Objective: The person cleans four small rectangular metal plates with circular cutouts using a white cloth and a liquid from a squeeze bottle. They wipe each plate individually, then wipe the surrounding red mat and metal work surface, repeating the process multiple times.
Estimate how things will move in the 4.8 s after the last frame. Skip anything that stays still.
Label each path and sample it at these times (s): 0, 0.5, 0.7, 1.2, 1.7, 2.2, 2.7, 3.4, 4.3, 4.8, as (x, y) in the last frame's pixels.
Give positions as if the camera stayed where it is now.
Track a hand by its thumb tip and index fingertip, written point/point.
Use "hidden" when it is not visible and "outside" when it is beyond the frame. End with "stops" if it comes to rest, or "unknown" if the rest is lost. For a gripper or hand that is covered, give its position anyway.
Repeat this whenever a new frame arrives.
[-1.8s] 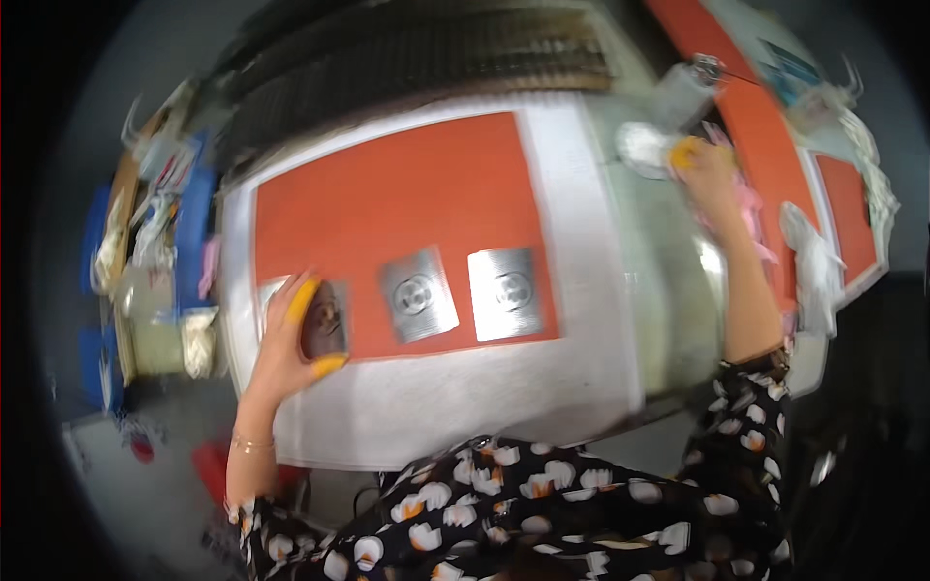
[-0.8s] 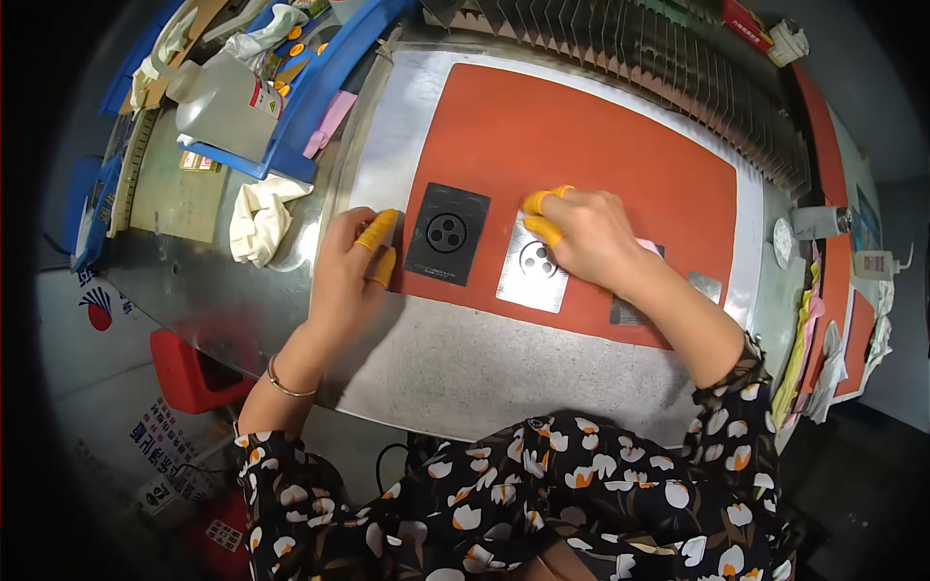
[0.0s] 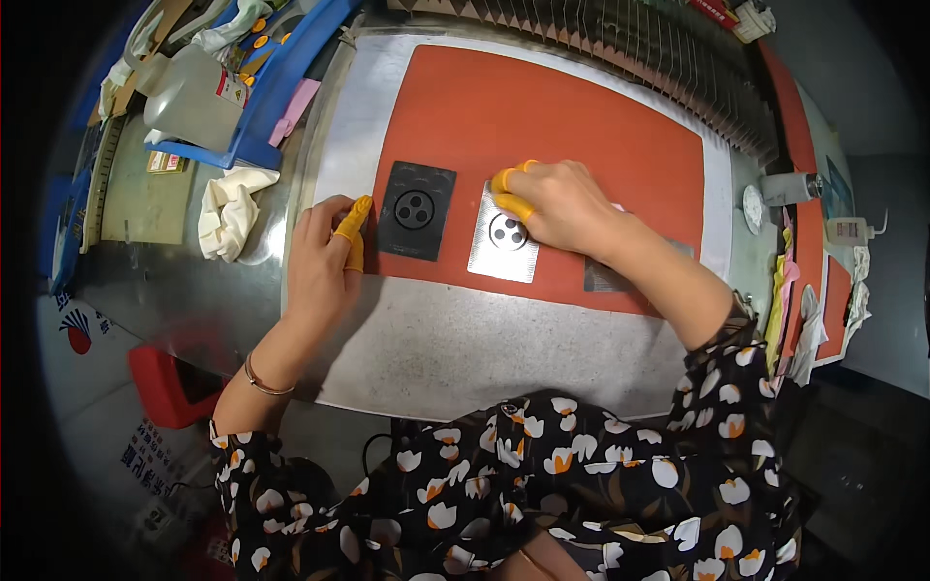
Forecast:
pink cloth pad: (616, 229) (617, 238) (576, 226) (610, 263) (562, 271) hidden hidden hidden hidden (566, 284)
left hand: (351, 240)/(359, 214) (346, 241)/(357, 212) (348, 243)/(359, 214) (352, 249)/(362, 218) (359, 240)/(366, 213) (477, 277)/(514, 190) (574, 285)/(609, 210) (626, 305)/(654, 239) (345, 240)/(320, 201) (349, 222)/(358, 173)
right hand: (511, 201)/(508, 192) (546, 232)/(551, 222) (486, 219)/(490, 212) (535, 269)/(535, 264) (482, 268)/(476, 259) (815, 254)/(812, 246) (825, 197)/(826, 190) (811, 173)/(813, 169) (749, 213)/(754, 214) (492, 282)/(496, 261)

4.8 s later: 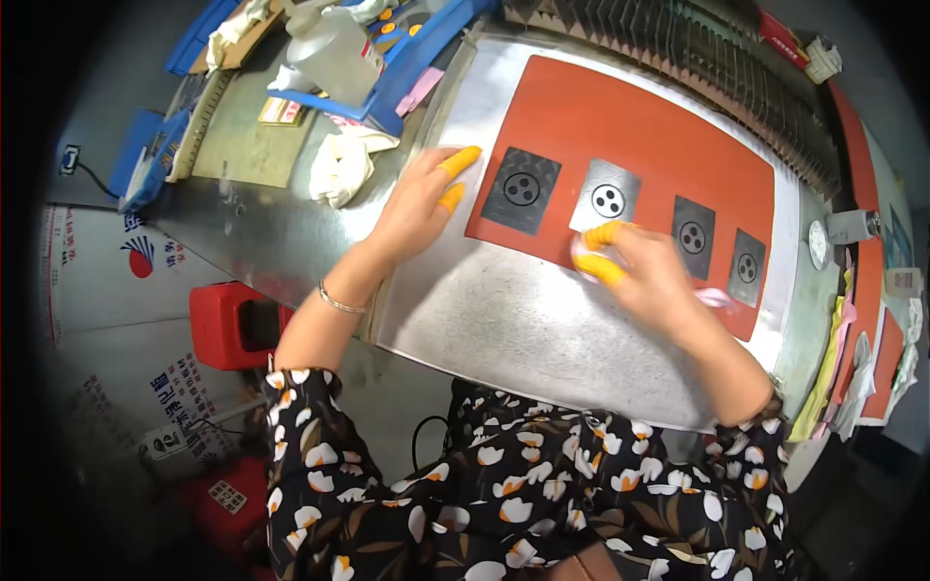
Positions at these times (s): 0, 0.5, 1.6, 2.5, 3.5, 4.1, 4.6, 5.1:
pink cloth pad: (647, 273) (574, 240) hidden hidden hidden hidden (631, 207) (592, 205)
left hand: (458, 193)/(474, 152) (481, 202)/(488, 171) (470, 207)/(491, 171) (465, 212)/(483, 175) (476, 207)/(483, 171) (478, 206)/(491, 168) (480, 208)/(488, 171) (476, 204)/(484, 174)
right hand: (582, 260)/(588, 244) (512, 225)/(515, 219) (544, 214)/(549, 208) (543, 171)/(542, 164) (570, 181)/(562, 172) (527, 159)/(528, 153) (550, 184)/(558, 173) (510, 187)/(516, 183)

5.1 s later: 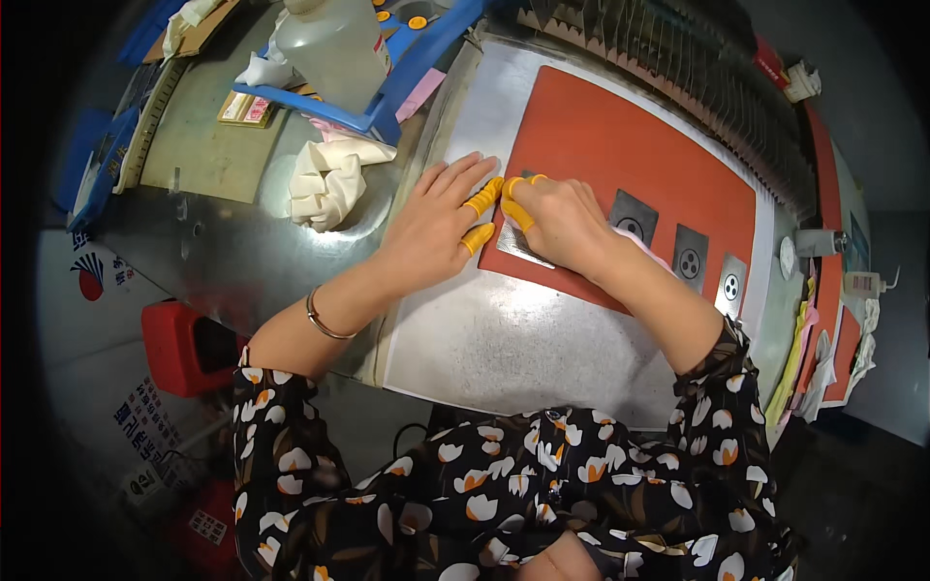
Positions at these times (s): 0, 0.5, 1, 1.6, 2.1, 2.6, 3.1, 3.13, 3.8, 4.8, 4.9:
pink cloth pad: (603, 232) (617, 279) (607, 279) (641, 259) (631, 270) (621, 280) (694, 376) (708, 376) (768, 332) (774, 364) (774, 364)
left hand: (483, 228)/(490, 194) (474, 228)/(497, 188) (478, 227)/(500, 186) (470, 227)/(491, 188) (474, 227)/(497, 189) (466, 232)/(492, 187) (460, 214)/(487, 181) (458, 212)/(486, 180) (452, 203)/(480, 179) (439, 197)/(454, 170) (433, 200)/(446, 173)
right hand: (517, 210)/(523, 205) (548, 271)/(547, 265) (537, 266)/(539, 260) (575, 236)/(576, 225) (576, 208)/(582, 197) (502, 265)/(504, 252) (657, 376)/(654, 367) (672, 372)/(669, 366) (768, 324)/(768, 320) (815, 354)/(818, 355) (832, 357)/(840, 355)

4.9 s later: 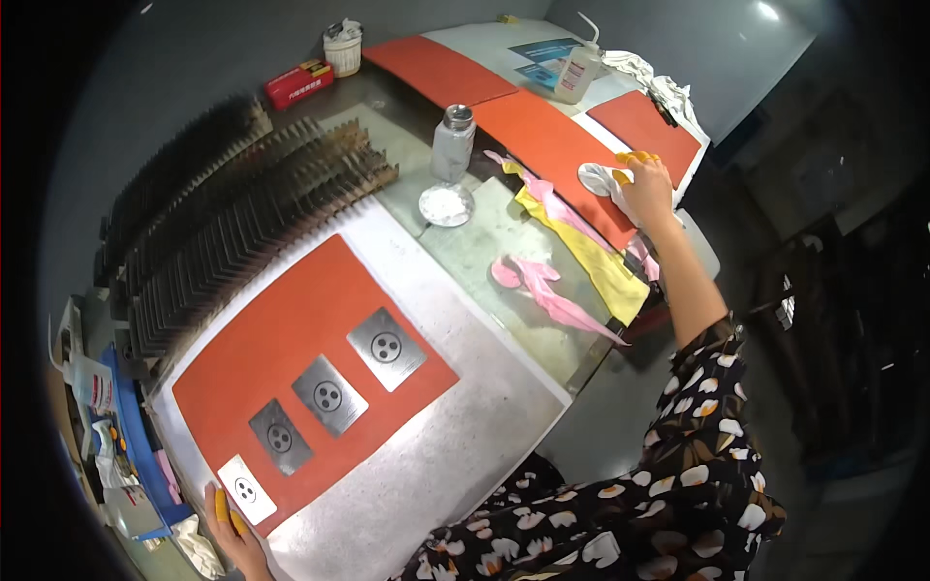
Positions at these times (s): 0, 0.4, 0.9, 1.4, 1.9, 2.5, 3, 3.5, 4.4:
white cloth with round pad: (618, 189) (643, 215) (422, 506) (423, 524) outside outside (123, 488) (110, 486) (650, 342)
left hand: (231, 512)/(219, 492) (220, 540)/(201, 523) (460, 517)/(401, 455) (437, 523)/(426, 493) outside/(289, 555) outside/(197, 577) (144, 489)/(122, 498) (147, 499)/(125, 496) (559, 328)/(572, 300)
right hand: (617, 171)/(623, 157) (638, 187)/(636, 173) (424, 495)/(395, 469) (448, 539)/(394, 485) (344, 555)/(337, 568) outside unknown

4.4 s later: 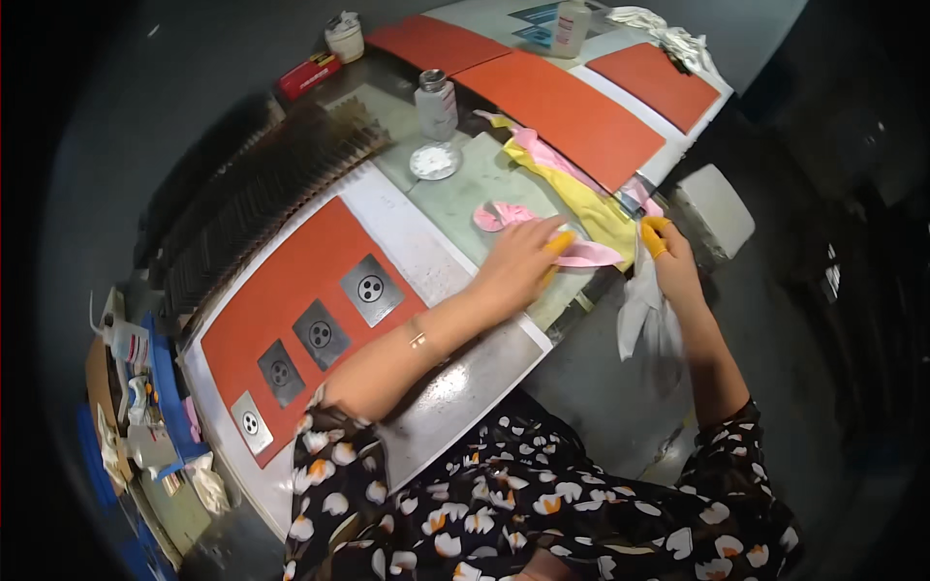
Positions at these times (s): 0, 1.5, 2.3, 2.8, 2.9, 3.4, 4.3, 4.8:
white cloth with round pad: (647, 290) (390, 338) (331, 452) (397, 445) (440, 397) (547, 316) (525, 322) (497, 304)
left hand: (549, 274)/(561, 244) (308, 450)/(290, 427) (259, 475)/(241, 454) (266, 470)/(248, 452) (273, 469)/(250, 450) (286, 462)/(246, 440) (266, 465)/(253, 447) (257, 469)/(245, 449)
right hand: (637, 238)/(633, 233) (347, 325)/(348, 300) (268, 430)/(262, 417) (362, 455)/(364, 438) (412, 360)/(402, 363) (523, 265)/(503, 270) (487, 280)/(481, 289) (465, 286)/(458, 295)

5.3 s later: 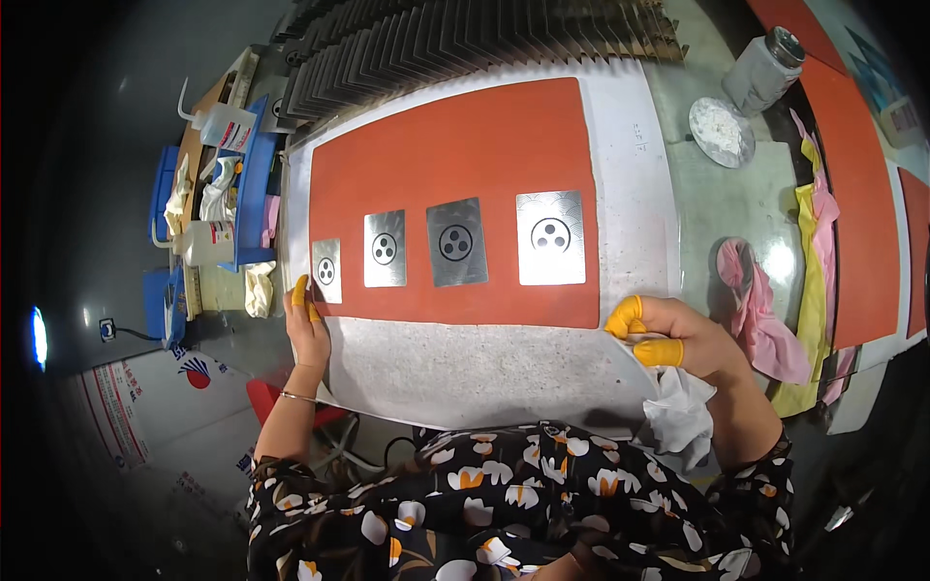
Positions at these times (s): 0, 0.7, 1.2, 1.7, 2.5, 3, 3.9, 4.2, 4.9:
metal plate with circular cutouts: (551, 237) (551, 237) (551, 237) (551, 237) (551, 237) (551, 237) (564, 237) (567, 354) (567, 349)
metal plate with circular cutouts: (456, 243) (456, 243) (456, 243) (456, 243) (456, 243) (456, 243) (456, 243) (456, 243) (469, 338)
white cloth with round pad: (668, 399) (671, 393) (677, 376) (676, 357) (633, 387) (628, 373) (650, 443) (653, 439) (665, 424)
left hand: (307, 304)/(304, 278) (308, 302)/(305, 274) (317, 300)/(311, 276) (317, 312)/(307, 281) (343, 328)/(318, 279) (347, 311)/(314, 261) (571, 286)/(570, 198) (544, 398)/(557, 312) (470, 381)/(467, 301)
right hand: (631, 357)/(614, 342) (636, 356)/(617, 340) (664, 320)/(658, 322) (672, 287)/(659, 288) (633, 323)/(625, 310) (625, 303)/(620, 288) (686, 399)/(672, 382) (695, 394)/(679, 380) (714, 380)/(696, 359)

